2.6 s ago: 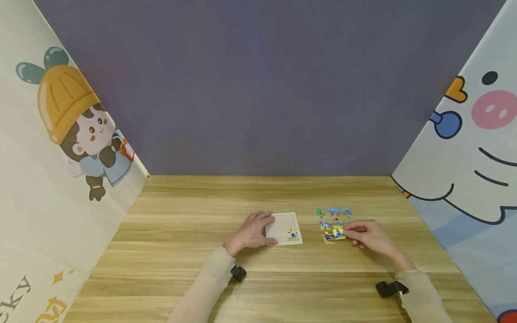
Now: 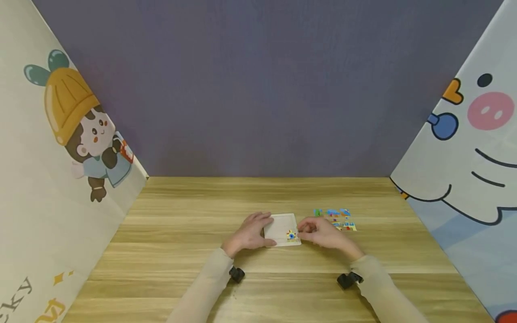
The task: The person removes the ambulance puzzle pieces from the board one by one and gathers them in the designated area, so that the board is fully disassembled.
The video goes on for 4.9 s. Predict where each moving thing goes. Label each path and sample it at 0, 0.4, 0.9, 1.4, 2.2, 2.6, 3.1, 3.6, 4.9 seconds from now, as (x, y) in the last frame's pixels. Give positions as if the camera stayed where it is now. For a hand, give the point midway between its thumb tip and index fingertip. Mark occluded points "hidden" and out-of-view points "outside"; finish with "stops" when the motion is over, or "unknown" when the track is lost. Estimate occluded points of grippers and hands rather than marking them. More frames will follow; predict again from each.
yellow corner puzzle piece with blue wheel: (291, 236) (291, 236) (291, 236) (292, 235) (293, 235) (293, 234) (295, 234) (303, 233) (346, 218)
right hand: (301, 235) (292, 237) (292, 238) (293, 237) (296, 232) (297, 231) (300, 232) (308, 230) (353, 214)

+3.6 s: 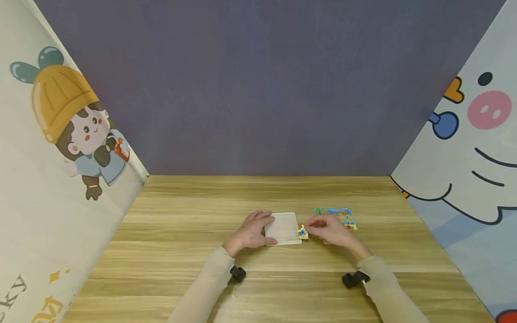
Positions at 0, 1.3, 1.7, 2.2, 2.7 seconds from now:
yellow corner puzzle piece with blue wheel: (303, 232) (347, 217) stops
right hand: (308, 229) (353, 213) (355, 217) (355, 217) (354, 222)

